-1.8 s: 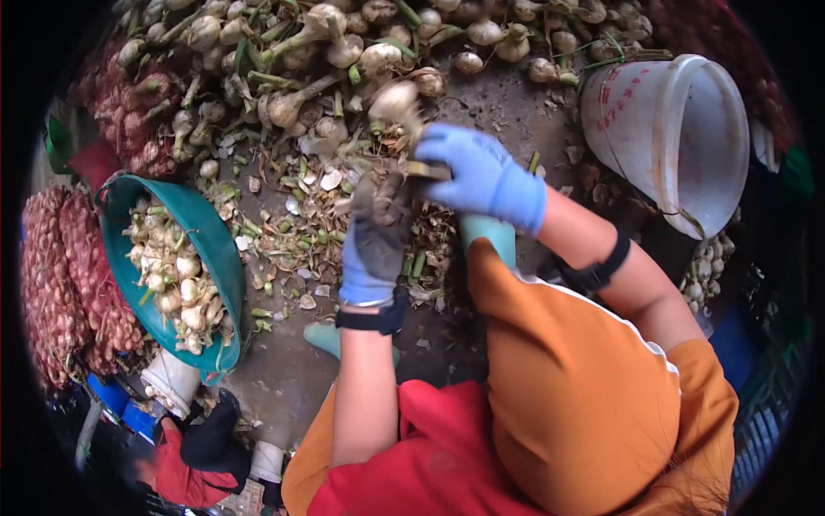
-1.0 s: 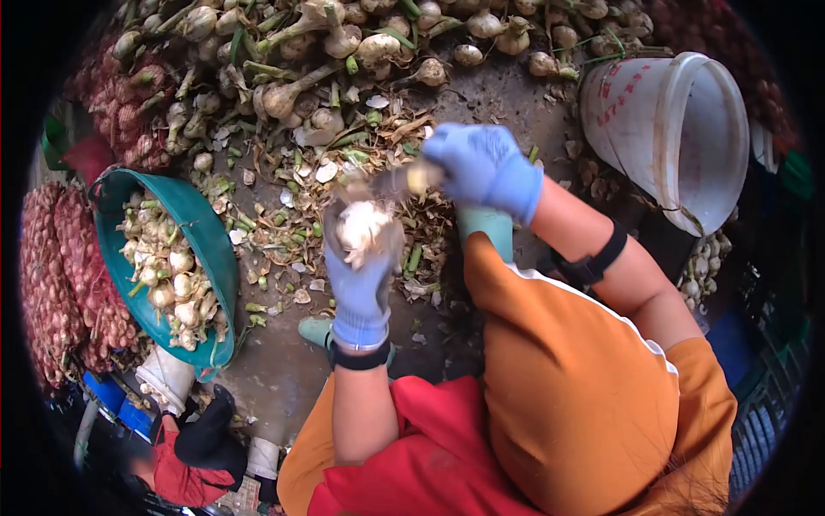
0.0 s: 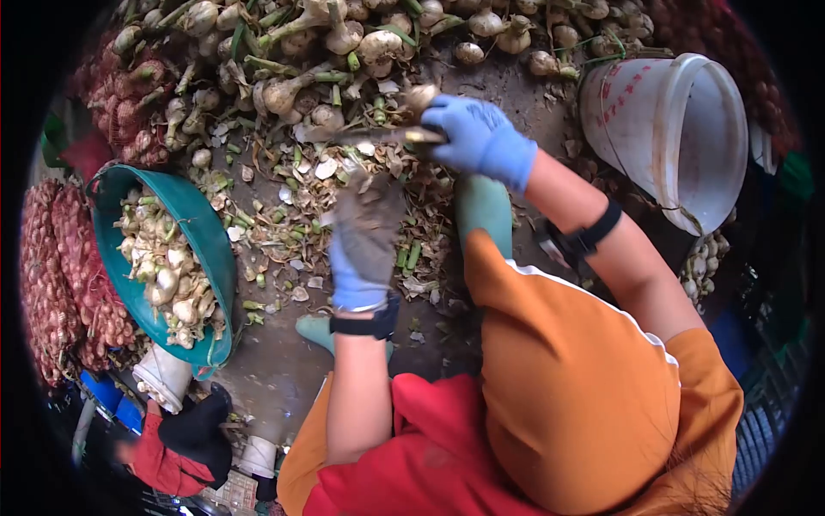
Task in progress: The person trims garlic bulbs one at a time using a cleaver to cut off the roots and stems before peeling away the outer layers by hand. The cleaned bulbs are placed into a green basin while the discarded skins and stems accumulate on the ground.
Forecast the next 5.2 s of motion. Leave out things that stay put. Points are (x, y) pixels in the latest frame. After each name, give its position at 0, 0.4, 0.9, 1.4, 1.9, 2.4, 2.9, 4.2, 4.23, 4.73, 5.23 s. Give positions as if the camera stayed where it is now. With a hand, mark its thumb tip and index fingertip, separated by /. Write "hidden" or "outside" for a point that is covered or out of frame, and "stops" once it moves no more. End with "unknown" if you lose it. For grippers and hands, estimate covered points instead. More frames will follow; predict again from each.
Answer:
metal cleaver: (367, 135) (382, 226) (456, 118) (440, 106) (405, 92) (388, 225) (388, 123) (408, 134) (400, 164) (373, 242) (428, 92)
garlic bulb: (420, 98) (363, 191) (390, 230) (277, 226) hidden hidden hidden hidden hidden hidden hidden
garlic bulb: (468, 53) (468, 53) (468, 53) (468, 53) (383, 190) (382, 200) (368, 205) hidden hidden hidden hidden
garlic bulb: (486, 23) (486, 23) (486, 23) (486, 23) (486, 23) (486, 23) (486, 23) (424, 100) (402, 126) (374, 193) (384, 214)
left hand: (348, 198)/(365, 178) (392, 205)/(353, 176) (409, 238)/(368, 199) (260, 253)/(251, 213) (414, 204)/(374, 161) (419, 216)/(384, 196) (384, 204)/(375, 179) (350, 195)/(363, 172) (380, 199)/(377, 174) (392, 219)/(366, 195) (422, 235)/(364, 182)
right hand: (425, 149)/(431, 135) (442, 192)/(435, 168) (463, 141)/(466, 136) (468, 122)/(469, 113) (420, 178)/(426, 172) (447, 186)/(441, 167) (422, 183)/(425, 178) (433, 159)/(437, 142) (429, 184)/(432, 167) (439, 204)/(427, 178) (442, 154)/(446, 154)

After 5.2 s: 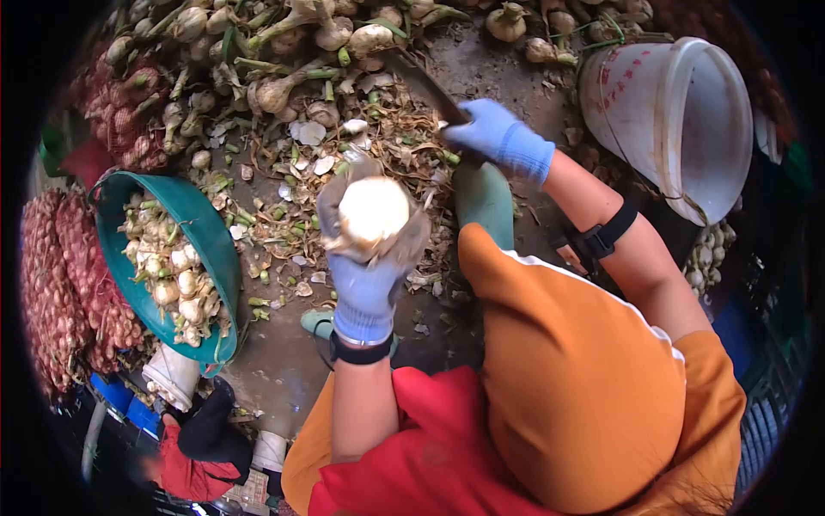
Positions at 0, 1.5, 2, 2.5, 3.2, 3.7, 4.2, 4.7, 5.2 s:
metal cleaver: (420, 84) (370, 237) (369, 169) (477, 40) (380, 220) (386, 160) (384, 197) (383, 232) (402, 101)
garlic bulb: (507, 22) (366, 191) (405, 214) hidden hidden hidden hidden hidden hidden
garlic bulb: (539, 50) (539, 50) (539, 50) (472, 81) (375, 189) (388, 183) hidden hidden hidden
small garlic bulb with stem: hidden hidden hidden hidden (481, 108) (481, 108) (461, 116) (388, 180) (396, 183)
left hand: (416, 229)/(358, 177) (400, 209)/(349, 179) (401, 211)/(377, 179) (335, 192)/(329, 153) (412, 203)/(376, 175) (396, 198)/(377, 174) (269, 249)/(255, 197) (418, 202)/(369, 170) (414, 206)/(375, 171)
right hand: (437, 146)/(442, 145) (432, 193)/(417, 166) (427, 170)/(424, 153) (479, 92)/(479, 90) (441, 178)/(430, 157) (422, 182)/(420, 165) (469, 134)/(473, 115) (444, 192)/(439, 170) (427, 176)/(428, 166)

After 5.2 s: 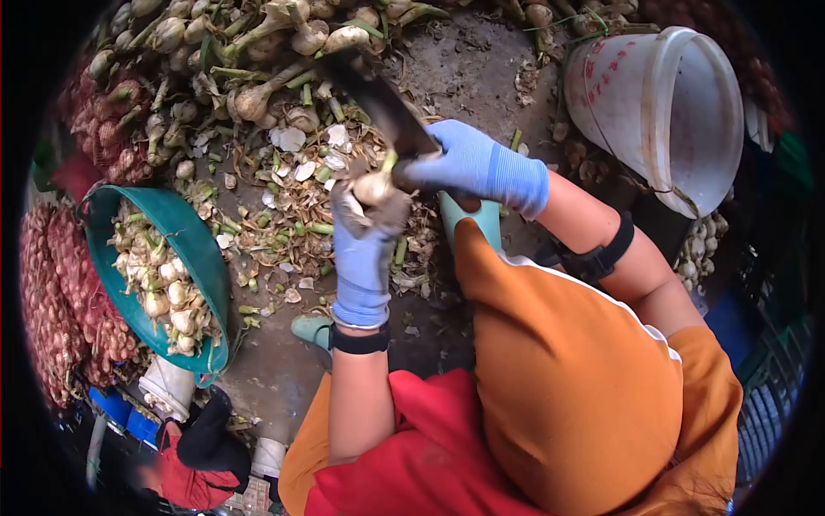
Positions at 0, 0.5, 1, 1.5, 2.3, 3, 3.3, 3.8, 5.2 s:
metal cleaver: (378, 103) (502, 49) (362, 225) (385, 88) (273, 208) (342, 225) (341, 194) (346, 234) (283, 243)
garlic bulb: hidden hidden (354, 190) (381, 194) (281, 237) hidden hidden hidden hidden
garlic bulb: hidden hidden hidden hidden hidden (348, 159) (337, 175) (335, 204) hidden
left hand: (394, 210)/(354, 176) (212, 235)/(235, 197) (383, 203)/(334, 176) (396, 221)/(345, 165) (304, 232)/(270, 212) (336, 195)/(346, 177) (355, 212)/(332, 179) (373, 226)/(326, 196) (291, 232)/(303, 212)
right hand: (405, 180)/(407, 169) (505, 59)/(509, 51) (420, 195)/(418, 169) (409, 158)/(413, 156) (332, 192)/(327, 169) (379, 226)/(376, 206) (404, 177)/(399, 151) (409, 195)/(392, 169) (324, 208)/(325, 188)

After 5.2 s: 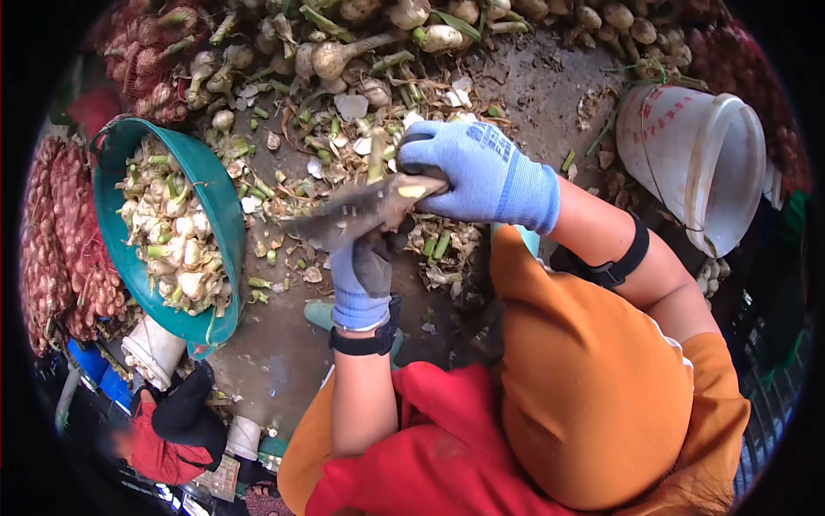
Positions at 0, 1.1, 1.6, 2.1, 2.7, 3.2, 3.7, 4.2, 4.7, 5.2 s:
metal cleaver: (357, 213) (365, 106) (378, 235) (365, 159) (384, 231) (385, 218) (402, 78) (320, 138) (322, 135) (444, 113)
garlic bulb: hidden hidden hidden hidden (374, 155) (383, 171) (403, 174) (236, 245) hidden hidden
left hand: (362, 203)/(372, 186) (390, 212)/(333, 182) (413, 209)/(359, 180) (378, 206)/(368, 187) (397, 187)/(409, 169) (407, 200)/(363, 165) (427, 189)/(371, 130) (254, 236)/(230, 218) (143, 269)/(156, 214) (343, 37)/(317, 25)
right hand: (415, 184)/(415, 164) (394, 193)/(409, 185) (435, 187)/(427, 162) (427, 163)/(421, 144) (424, 224)/(423, 203) (444, 183)/(438, 161) (418, 147)/(421, 151) (336, 145)/(339, 131) (360, 132)/(365, 115) (486, 133)/(490, 113)

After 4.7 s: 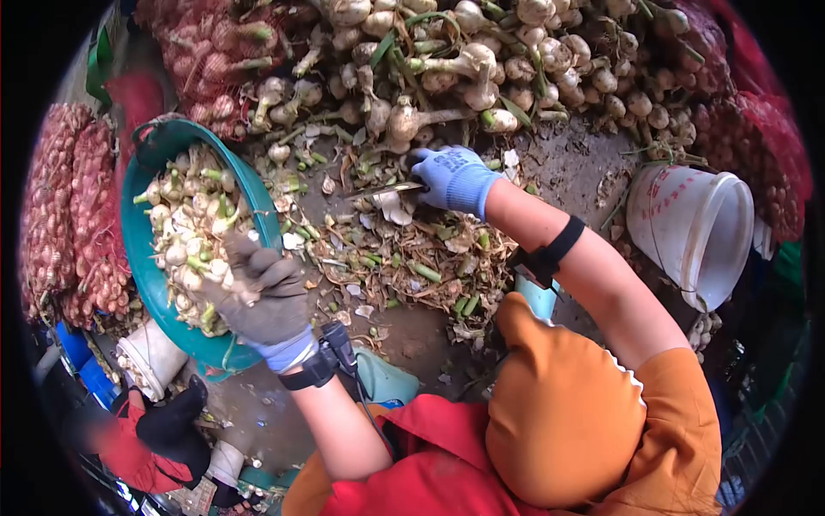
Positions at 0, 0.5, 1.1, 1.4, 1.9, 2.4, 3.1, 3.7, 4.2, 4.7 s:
metal cleaver: (384, 191) (493, 188) (591, 145) (775, 238) (752, 287) hidden hidden (466, 197) (389, 263) (372, 222)
small garlic bulb with stem: hidden (535, 154) (549, 180) (736, 238) hidden hidden hidden hidden hidden hidden
garlic bulb: hidden hidden hidden hidden hidden hidden hidden (393, 196) (378, 235) (368, 243)
left hand: (201, 284)/(229, 233) (421, 105)/(398, 86) (483, 185)/(487, 184) (673, 321)/(650, 273) unknown
right hand: (421, 195)/(424, 179) (526, 210)/(529, 191) (563, 213)/(551, 167) (756, 281)/(748, 241) (733, 310)/(730, 300) unknown

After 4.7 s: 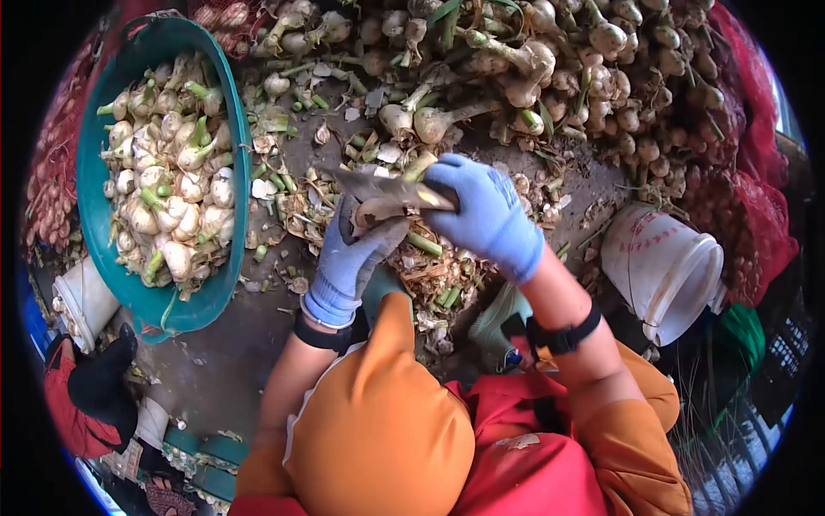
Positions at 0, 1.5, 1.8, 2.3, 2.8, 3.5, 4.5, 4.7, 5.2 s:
metal cleaver: (380, 190) (436, 113) (433, 131) (406, 214) (447, 146) (353, 132) (450, 134) (402, 205) (442, 134)
large garlic bulb with stem: (432, 124) (390, 209) (272, 229) (157, 206) stops
garlic bulb with long green leaf: hidden hidden hidden (360, 189) (405, 243) hidden hidden hidden hidden
garlic bulb with green stem: (394, 120) (394, 120) (394, 120) (394, 120) (394, 120) (371, 137) (423, 209) (382, 212) (128, 242)
left hand: (389, 223)/(378, 185) (395, 217)/(377, 171) (260, 203)/(276, 177) (394, 223)/(380, 179) (433, 263)/(402, 201) (325, 175)/(357, 160) (430, 252)/(384, 172) (402, 240)/(387, 187) (286, 167)/(344, 146)
right hand: (430, 204)/(431, 183) (417, 186)/(412, 180) (429, 161)/(431, 146) (400, 243)/(403, 227) (440, 179)/(443, 173) (387, 151)/(389, 137) (443, 186)/(444, 196) (446, 211)/(448, 194) (492, 152)/(502, 141)

